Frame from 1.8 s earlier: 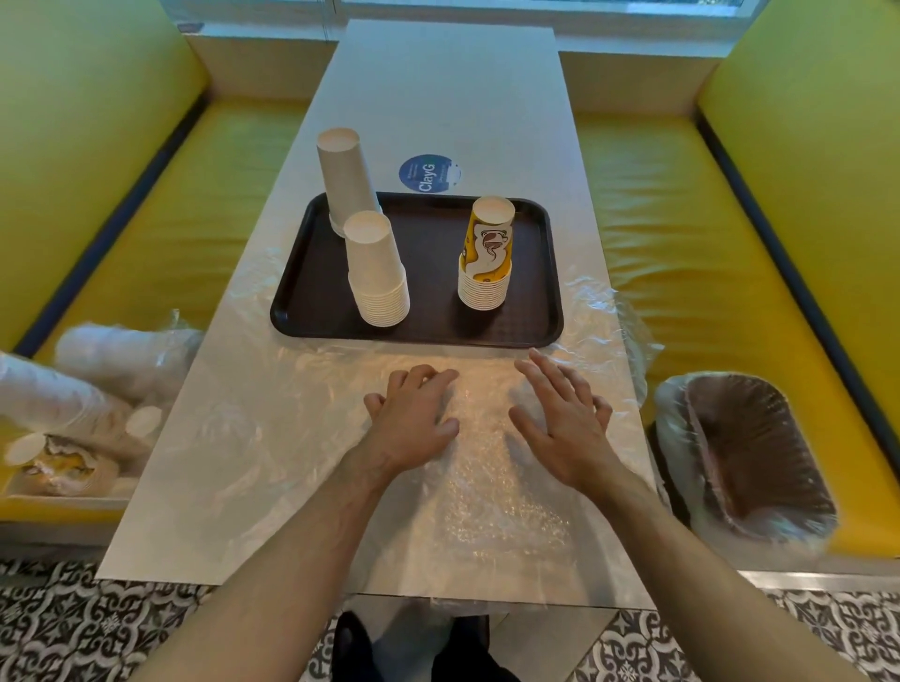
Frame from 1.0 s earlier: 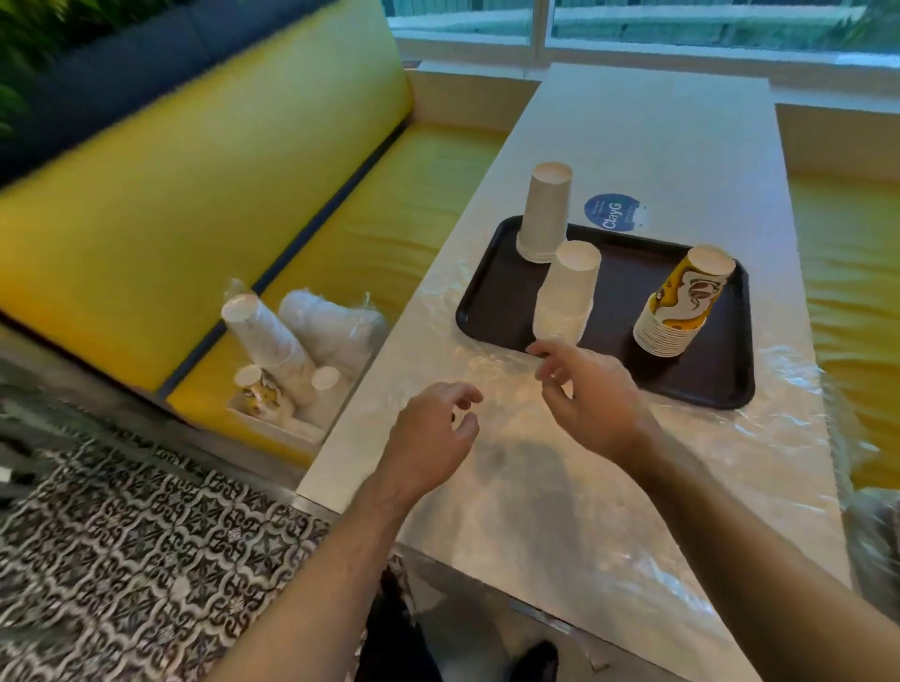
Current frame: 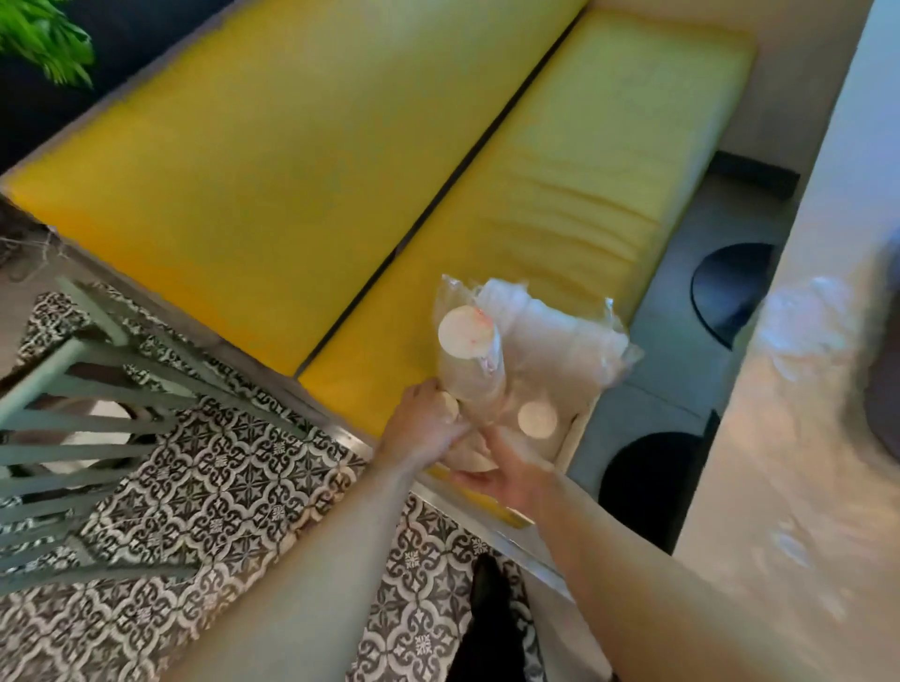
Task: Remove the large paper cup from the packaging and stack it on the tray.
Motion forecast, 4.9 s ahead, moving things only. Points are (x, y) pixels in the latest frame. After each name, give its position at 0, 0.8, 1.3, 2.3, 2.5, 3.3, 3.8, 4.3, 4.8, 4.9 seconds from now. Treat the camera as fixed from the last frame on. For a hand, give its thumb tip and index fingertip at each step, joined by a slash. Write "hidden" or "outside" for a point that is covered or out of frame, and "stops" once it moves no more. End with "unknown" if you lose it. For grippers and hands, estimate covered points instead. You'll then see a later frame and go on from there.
clear plastic cup sleeve: (457, 429) (467, 452) (503, 439) (692, 438) (725, 463) (810, 546) (810, 484) (761, 410) (806, 444) (802, 447)
yellow patterned paper cup: (450, 415) (462, 451) (500, 446) (695, 460) (722, 484) (804, 575) (803, 531) (737, 467) (768, 488) (773, 496)
left hand: (485, 417)/(452, 403) (465, 462)/(436, 455) (539, 511)/(510, 411) (820, 564)/(825, 444) (861, 618)/(876, 474) outside outside outside/(824, 432) outside/(899, 434) outside
right hand: (466, 423)/(461, 430) (478, 427)/(482, 426) (475, 474)/(481, 476) (885, 549)/(867, 447) outside outside outside outside outside outside

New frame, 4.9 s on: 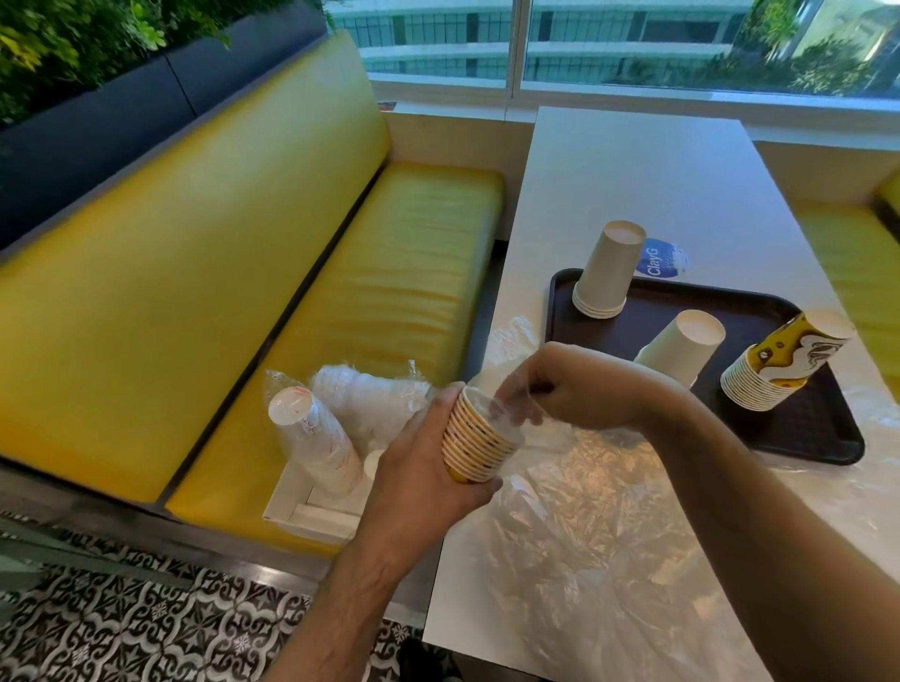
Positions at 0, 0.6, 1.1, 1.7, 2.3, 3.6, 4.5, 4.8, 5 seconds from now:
clear plastic cup sleeve: (488, 413) (497, 419) (517, 404) (632, 379) (739, 355) (748, 388) (693, 410) (693, 410) (705, 406)
yellow patterned paper cup: (470, 444) (478, 445) (488, 448) (609, 426) (706, 411) (704, 426) (661, 436) (654, 440) (667, 439)
yellow patterned paper cup: hidden (503, 423) (531, 393) (699, 375) (896, 298) outside stops
yellow patterned paper cup: hidden hidden hidden hidden hidden hidden (705, 417) (726, 393) (748, 387)
left hand: (503, 485)/(465, 382) (513, 472)/(468, 379) (524, 470)/(479, 380) (657, 462)/(616, 375) (753, 443)/(704, 358) (741, 466)/(716, 378) (686, 468)/(665, 371) (683, 467)/(662, 376) (696, 467)/(681, 375)
right hand: (522, 403)/(496, 418) (506, 426)/(495, 418) (553, 383)/(540, 379) (685, 413)/(693, 338) (807, 336)/(885, 300) (816, 342)/(824, 337) (726, 428)/(704, 417) (758, 393)/(741, 374) (752, 410)/(760, 351)

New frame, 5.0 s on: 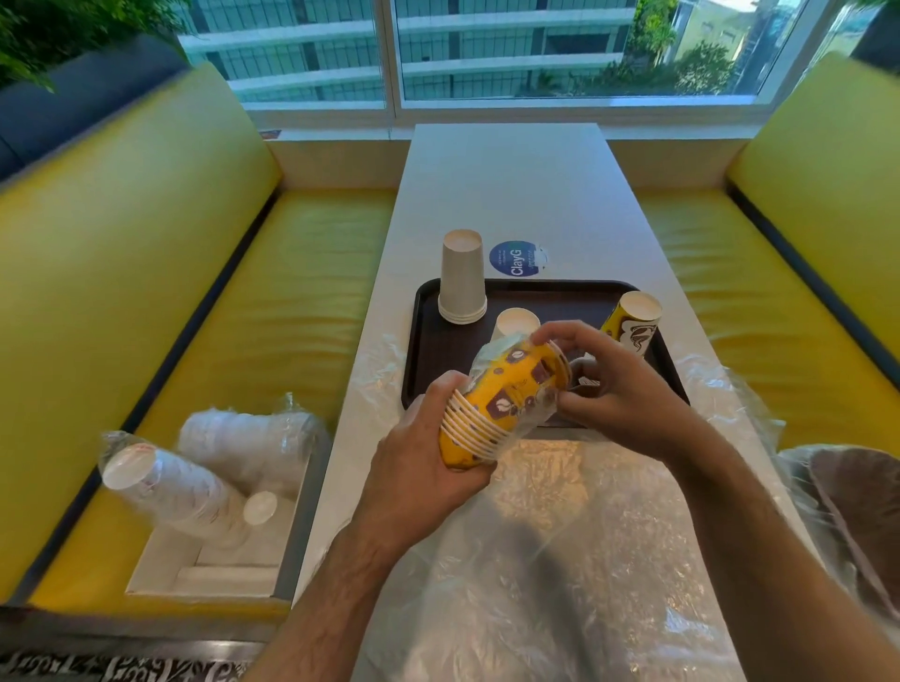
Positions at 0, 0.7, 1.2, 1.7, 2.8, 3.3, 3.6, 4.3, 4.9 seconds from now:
clear plastic cup sleeve: (495, 402) (511, 369) (518, 358) (525, 354) (536, 379) (520, 406) (515, 404) (496, 395) (489, 371)
yellow patterned paper cup: (464, 440) (478, 423) (483, 411) (491, 405) (501, 421) (497, 438) (492, 437) (472, 427) (472, 409)
yellow patterned paper cup: (520, 380) (576, 333) (655, 265) (650, 297) (648, 325) stops
yellow patterned paper cup: hidden hidden hidden hidden hidden (521, 415) (518, 412) (536, 381) (556, 370)
left hand: (498, 463)/(467, 377) (527, 444)/(480, 354) (525, 433)/(483, 354) (527, 426)/(490, 346) (542, 449)/(502, 366) (535, 462)/(497, 386) (531, 460)/(493, 380) (516, 445)/(469, 365) (522, 417)/(470, 352)
right hand: (538, 400)/(530, 344) (544, 389)/(563, 326) (638, 316)/(655, 264) (647, 343)/(648, 299) (645, 314)/(634, 305) (532, 430)/(515, 417) (529, 423)/(512, 408) (567, 413)/(550, 339) (557, 435)/(552, 356)

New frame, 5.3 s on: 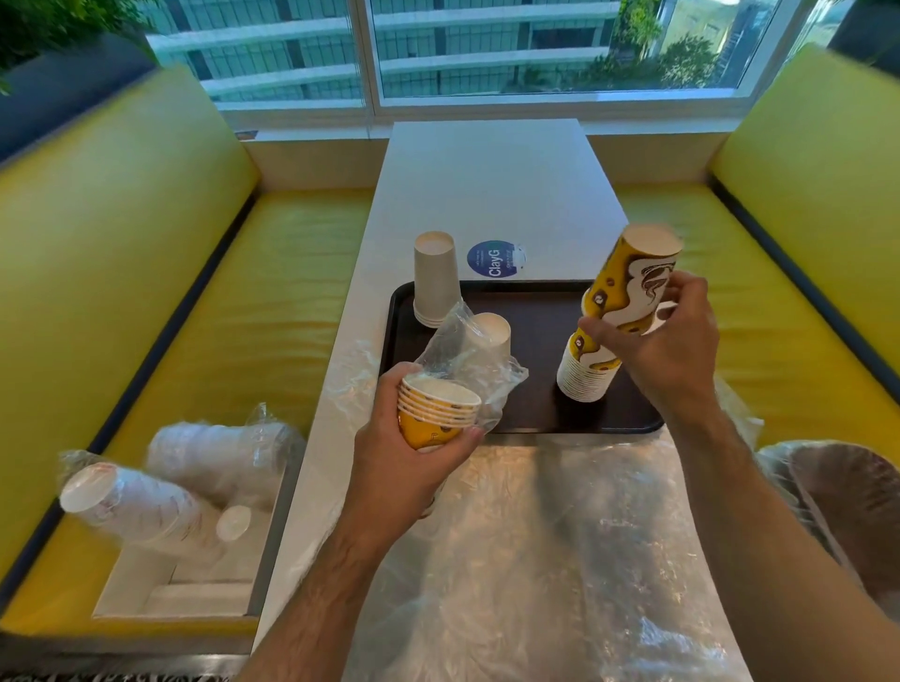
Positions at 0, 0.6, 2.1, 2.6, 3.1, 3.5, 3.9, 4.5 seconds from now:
clear plastic cup sleeve: (464, 371) (455, 371) (492, 410) (473, 418) (473, 415) (439, 401) (439, 390) (465, 371)
yellow patterned paper cup: (432, 423) (424, 421) (456, 445) (450, 452) (443, 447) (424, 440) (427, 428) (437, 419)
yellow patterned paper cup: (631, 281) (613, 313) (603, 342) stops
yellow patterned paper cup: hidden hidden hidden (465, 437) (486, 410) (481, 398) (498, 386) (612, 281)
left hand: (480, 434)/(430, 369) (472, 433)/(423, 372) (499, 475)/(456, 391) (490, 479)/(449, 403) (486, 471)/(436, 385) (475, 455)/(418, 381) (477, 438)/(421, 372) (483, 429)/(428, 367)
right hand: (579, 318)/(654, 281) (567, 346)/(634, 323) (516, 417)/(495, 408) (490, 440)/(474, 427) (526, 399)/(515, 348) (520, 430)/(527, 370) (518, 437)/(509, 364) (565, 325)/(631, 272)

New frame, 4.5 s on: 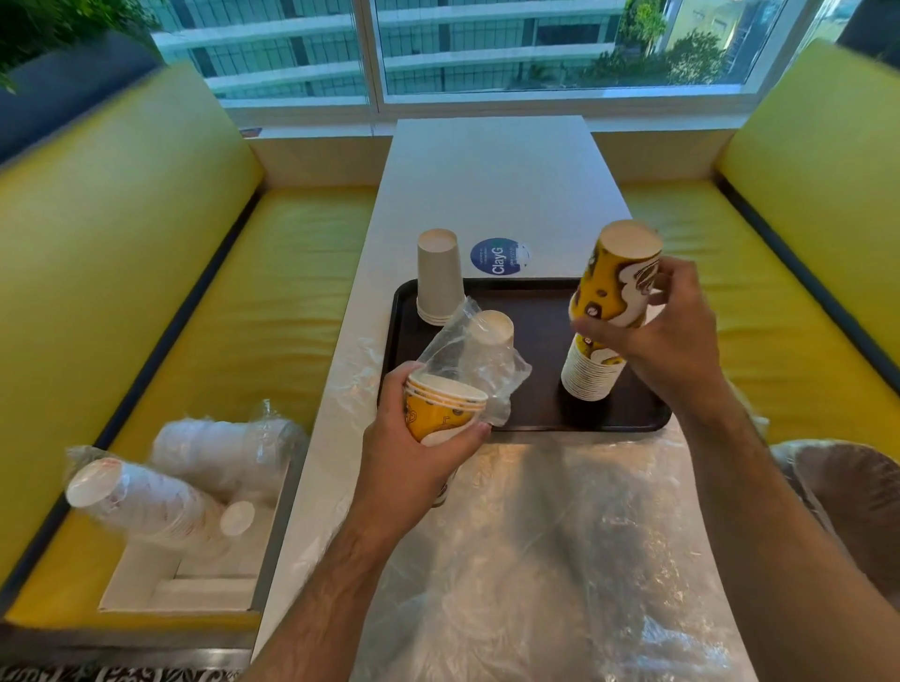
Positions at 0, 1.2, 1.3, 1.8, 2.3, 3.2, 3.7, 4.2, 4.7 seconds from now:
clear plastic cup sleeve: (468, 368) (471, 369) (471, 369) (497, 394) (494, 417) (488, 414) (479, 410) (458, 397) (447, 372)
yellow patterned paper cup: (440, 416) (440, 420) (440, 420) (461, 430) (469, 442) (473, 435) (458, 426) (450, 416) (434, 404)
yellow patterned paper cup: (616, 278) (610, 326) (609, 326) (608, 327) (608, 327) (608, 327) (608, 327) (608, 327) hidden
yellow patterned paper cup: hidden hidden hidden hidden hidden (490, 417) (512, 375) (490, 372) (546, 313)
left hand: (485, 427)/(431, 364) (486, 429)/(432, 366) (486, 431)/(430, 366) (514, 455)/(464, 383) (517, 468)/(471, 405) (507, 472)/(468, 375) (493, 454)/(452, 364) (495, 435)/(440, 354) (481, 423)/(417, 346)
right hand: (568, 323)/(636, 270) (585, 367)/(619, 319) (585, 366)/(618, 320) (598, 335)/(591, 322) (504, 444)/(493, 434) (507, 409)/(489, 406) (562, 363)/(542, 326) (544, 373)/(548, 333) (539, 369)/(569, 278)

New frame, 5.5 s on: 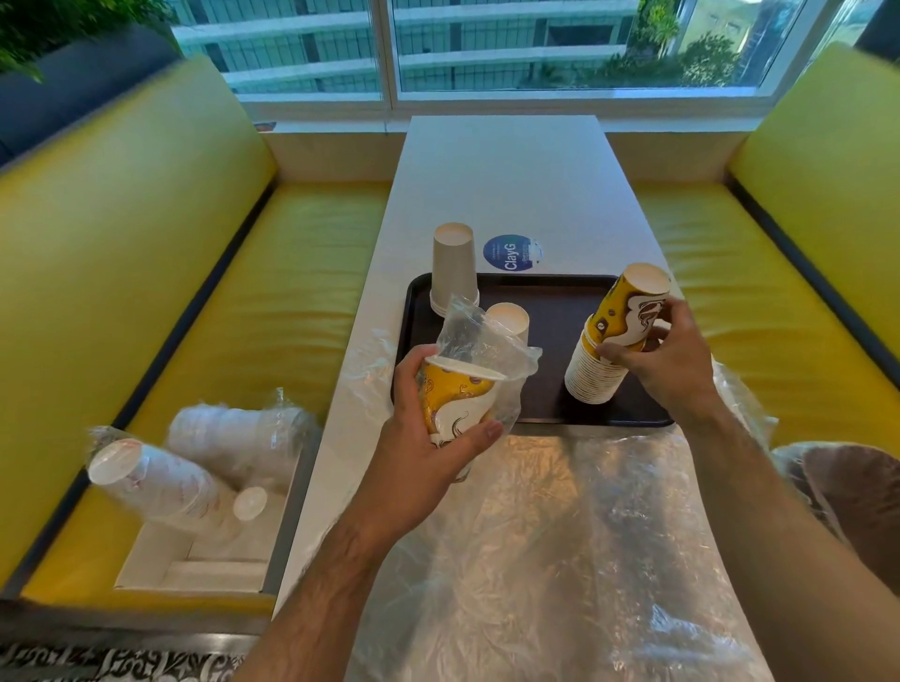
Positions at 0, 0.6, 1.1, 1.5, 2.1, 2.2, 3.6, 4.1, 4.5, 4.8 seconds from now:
clear plastic cup sleeve: (477, 370) (483, 376) (518, 388) (508, 407) (495, 396) (495, 396) (541, 401) (513, 446) (589, 470) (659, 473)
yellow patterned paper cup: (458, 405) (466, 408) (510, 410) (515, 412) (652, 262) (662, 262) (623, 309) stops
left hand: (497, 424)/(440, 347) (504, 434)/(443, 336) (533, 449)/(505, 372) (520, 457)/(496, 377) (484, 412)/(478, 374) (484, 413)/(480, 376) (505, 412)/(518, 391) (507, 458)/(473, 425) (538, 623)/(542, 494) (568, 626)/(604, 532)
right hand: (596, 350)/(640, 301) (607, 365)/(642, 308) (563, 364)/(542, 353) (545, 435)/(523, 376) (619, 300)/(668, 252) (622, 289)/(679, 253) (621, 350)/(608, 358) (551, 570)/(577, 456) (651, 586)/(659, 467) (717, 622)/(737, 464)

